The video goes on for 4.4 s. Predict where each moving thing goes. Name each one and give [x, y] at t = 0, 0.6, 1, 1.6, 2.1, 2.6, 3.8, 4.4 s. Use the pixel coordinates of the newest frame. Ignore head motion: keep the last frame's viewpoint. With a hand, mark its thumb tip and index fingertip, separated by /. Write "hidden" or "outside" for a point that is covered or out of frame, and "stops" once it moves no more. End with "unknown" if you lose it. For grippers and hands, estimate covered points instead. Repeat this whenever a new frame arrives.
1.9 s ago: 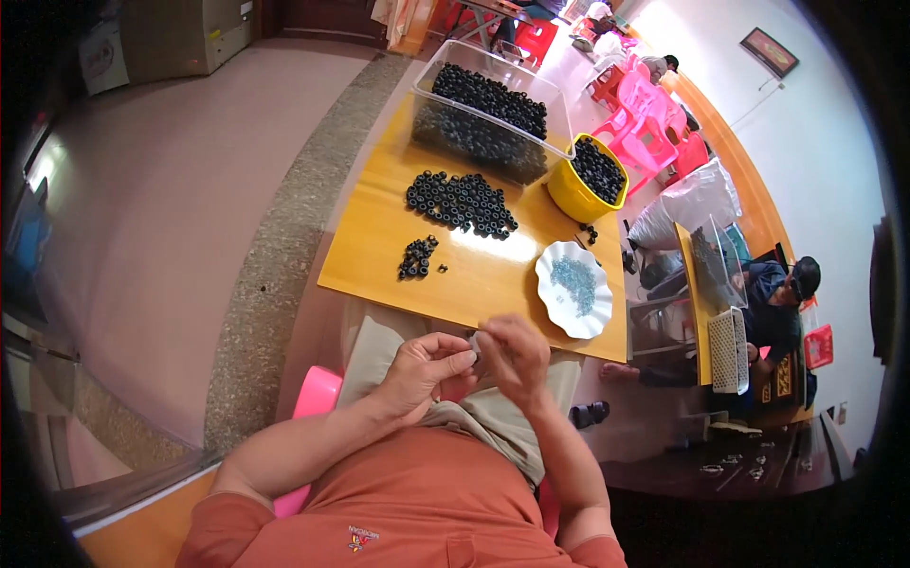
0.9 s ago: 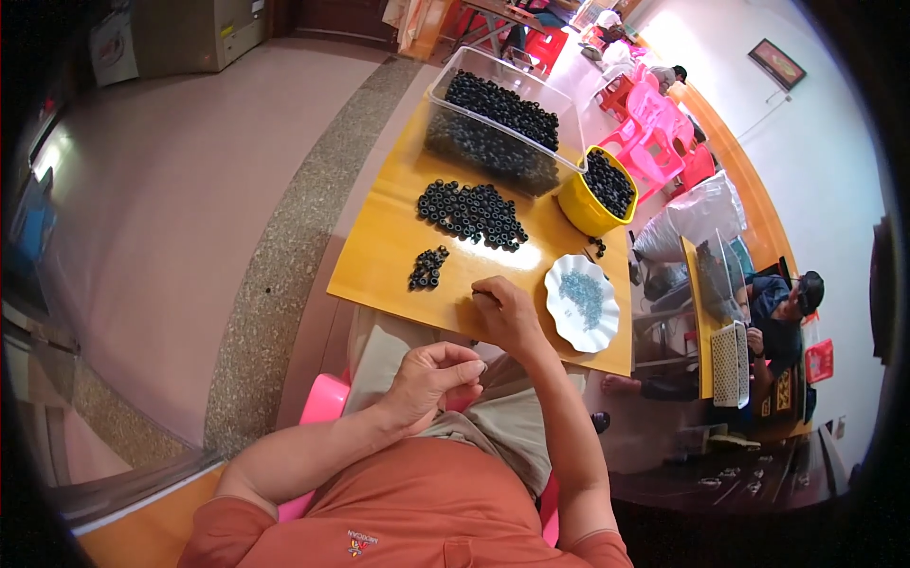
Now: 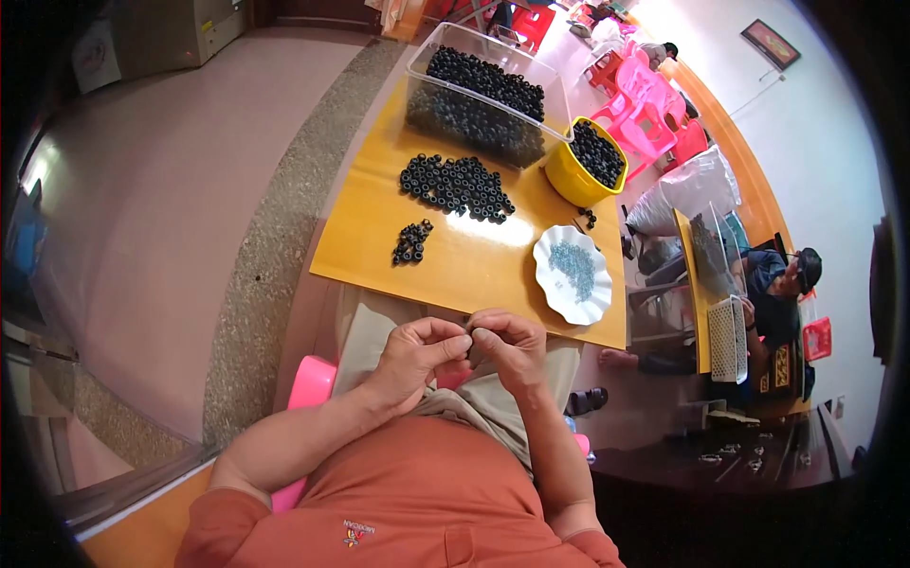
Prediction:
black plastic ring: [468, 338] [473, 344] [473, 345] [474, 349] [471, 348] [470, 347] [510, 339] [483, 354]
small black plastic insert: [469, 331] [475, 340] [474, 343] [476, 347] [473, 345] [471, 344] [515, 337] [486, 351]
left hand: [459, 339]/[462, 334] [463, 347]/[464, 341] [464, 347]/[465, 341] [466, 351]/[466, 346] [463, 349]/[464, 341] [463, 347]/[463, 339] [468, 347]/[471, 342] [474, 352]/[482, 353]
right hand: [477, 334]/[474, 328] [479, 346]/[478, 341] [478, 349]/[479, 342] [478, 353]/[477, 343] [464, 365]/[476, 340] [462, 360]/[477, 338] [501, 349]/[523, 330] [477, 361]/[491, 345]

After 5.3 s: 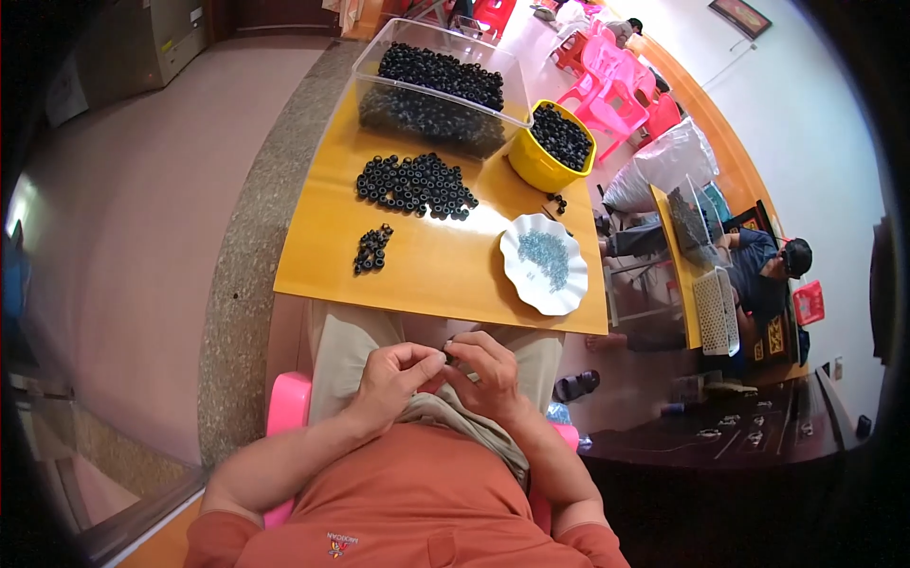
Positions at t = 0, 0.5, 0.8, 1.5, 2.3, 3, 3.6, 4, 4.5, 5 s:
black plastic ring: hidden hidden hidden hidden [411, 283] [432, 343] [436, 346] [437, 347] stops
left hand: [437, 359]/[443, 360] [437, 362]/[442, 361] [441, 358]/[446, 358] [444, 362]/[451, 359] [442, 358]/[447, 353] [424, 344]/[429, 335] [425, 347]/[431, 341] stops
right hand: [448, 363]/[456, 345] [586, 168]/[594, 155] [546, 181]/[548, 170] [405, 249]/[406, 234] [416, 288]/[418, 277] [430, 356]/[434, 337] [433, 357]/[438, 343] [432, 360]/[439, 346] [524, 296]/[528, 288] [535, 275]/[533, 272]

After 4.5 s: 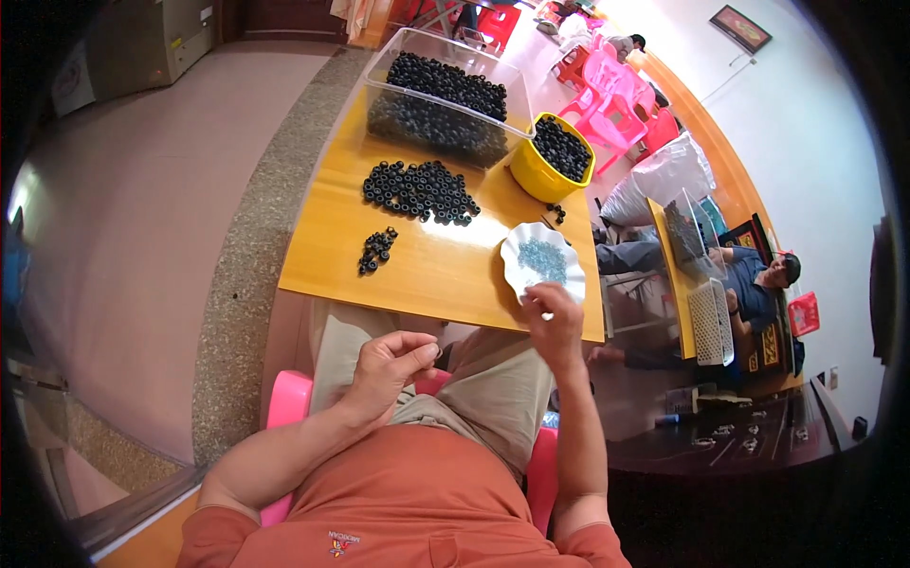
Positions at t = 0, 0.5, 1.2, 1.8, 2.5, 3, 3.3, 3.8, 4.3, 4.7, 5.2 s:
right hand: [525, 301]/[528, 294] [535, 282]/[533, 280] [533, 286]/[531, 285] [508, 315]/[506, 311] [452, 354]/[450, 346] [450, 356]/[445, 346] [446, 357]/[446, 346] [454, 319]/[452, 313] [422, 246]/[411, 235] [413, 244]/[411, 236] [415, 248]/[416, 241]

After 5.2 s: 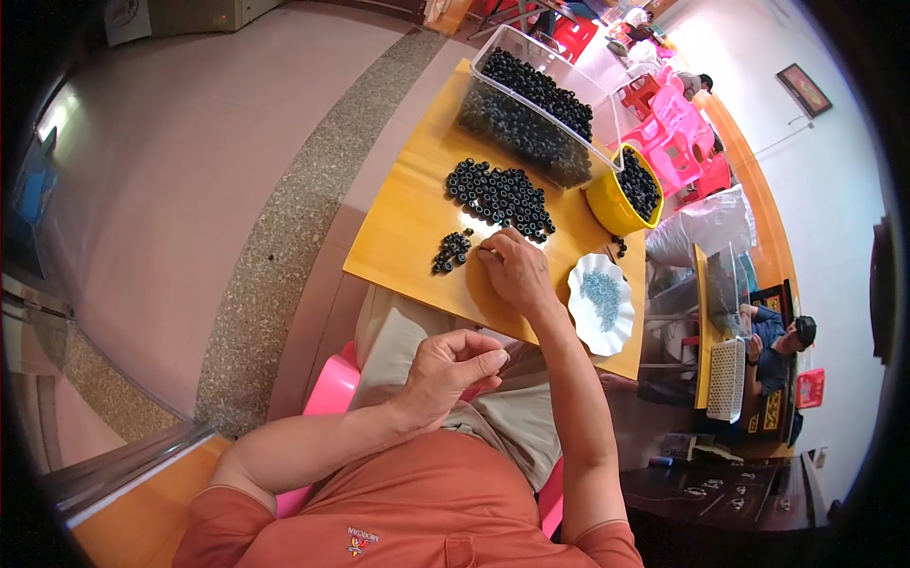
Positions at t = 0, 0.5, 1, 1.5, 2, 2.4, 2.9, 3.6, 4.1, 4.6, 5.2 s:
small black plastic insert: [478, 248] [497, 279] [518, 313] [505, 350] [506, 355] [506, 356] [504, 358] [507, 361] [504, 361] [504, 361] [518, 363]
right hand: [487, 254]/[488, 247] [503, 277]/[501, 269] [522, 314]/[521, 312] [509, 356]/[510, 352] [512, 361]/[511, 355] [510, 364]/[511, 357] [510, 365]/[510, 360] [502, 375]/[507, 355] [495, 378]/[511, 356] [491, 376]/[507, 357] [506, 373]/[528, 355]

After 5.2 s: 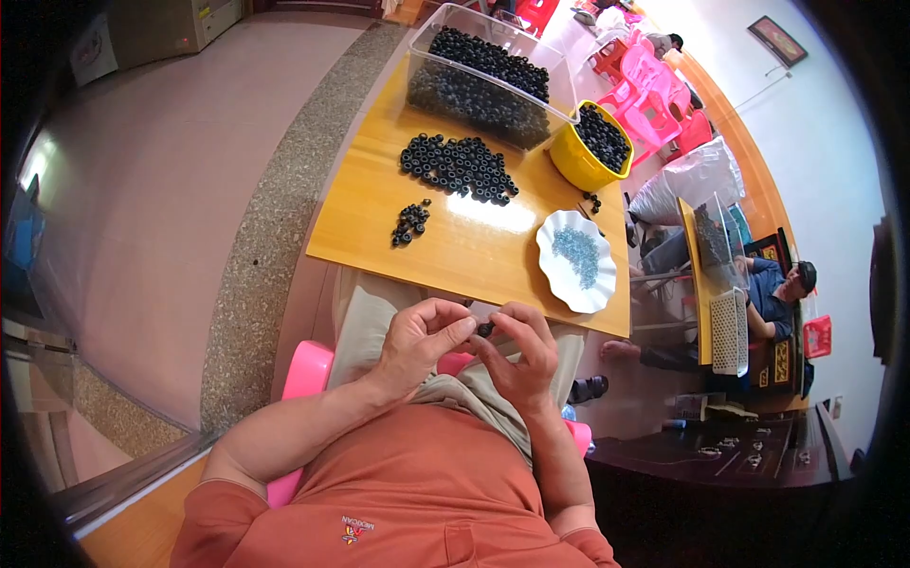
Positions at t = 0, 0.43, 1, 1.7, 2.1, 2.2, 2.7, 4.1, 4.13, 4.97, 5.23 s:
black plastic ring: [485, 329] [509, 324] [487, 339] [487, 342] [486, 345] [487, 346] [489, 345] [515, 324] [517, 322] [512, 327] [504, 325]
small black plastic insert: [488, 325] [512, 318] [487, 333] [487, 337] [488, 340] [488, 340] [491, 342] [520, 318] [522, 317] [514, 323] [504, 321]
left hand: [467, 322]/[470, 316] [472, 328]/[473, 321] [476, 336]/[477, 325] [478, 341]/[474, 331] [478, 344]/[475, 335] [478, 345]/[475, 336] [478, 347]/[476, 338] [494, 328]/[497, 321] [495, 326]/[499, 319] [501, 336]/[510, 330] [493, 333]/[501, 330]
right hand: [477, 338]/[496, 316] [499, 334]/[519, 312] [478, 351]/[495, 324] [493, 342]/[491, 333] [493, 346]/[494, 339] [493, 347]/[495, 340] [491, 353]/[496, 335] [513, 335]/[532, 309] [516, 334]/[535, 307] [509, 335]/[525, 316] [501, 331]/[513, 318]

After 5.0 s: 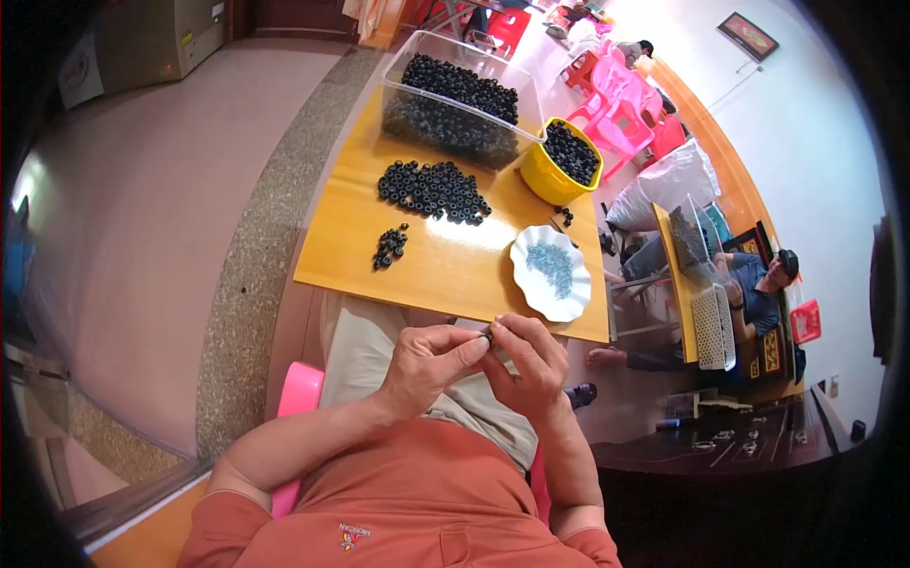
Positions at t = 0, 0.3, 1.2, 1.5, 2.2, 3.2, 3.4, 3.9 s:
black plastic ring: [488, 338] [481, 337] [469, 337] [531, 269] hidden hidden hidden hidden
small black plastic insert: [489, 334] [481, 333] [469, 333] [533, 267] hidden hidden hidden hidden
left hand: [478, 347]/[487, 341] [471, 345]/[479, 342] [463, 339]/[470, 341] [462, 347]/[467, 348] [461, 351]/[464, 345] [471, 510]/[472, 504] [472, 515]/[472, 506] [496, 467]/[500, 461]
right hand: [486, 345]/[498, 326] [479, 343]/[488, 330] [466, 346]/[475, 327] [527, 280]/[536, 266] [596, 174]/[599, 171] [493, 272]/[496, 269] [481, 279]/[483, 275] [467, 257]/[471, 240]

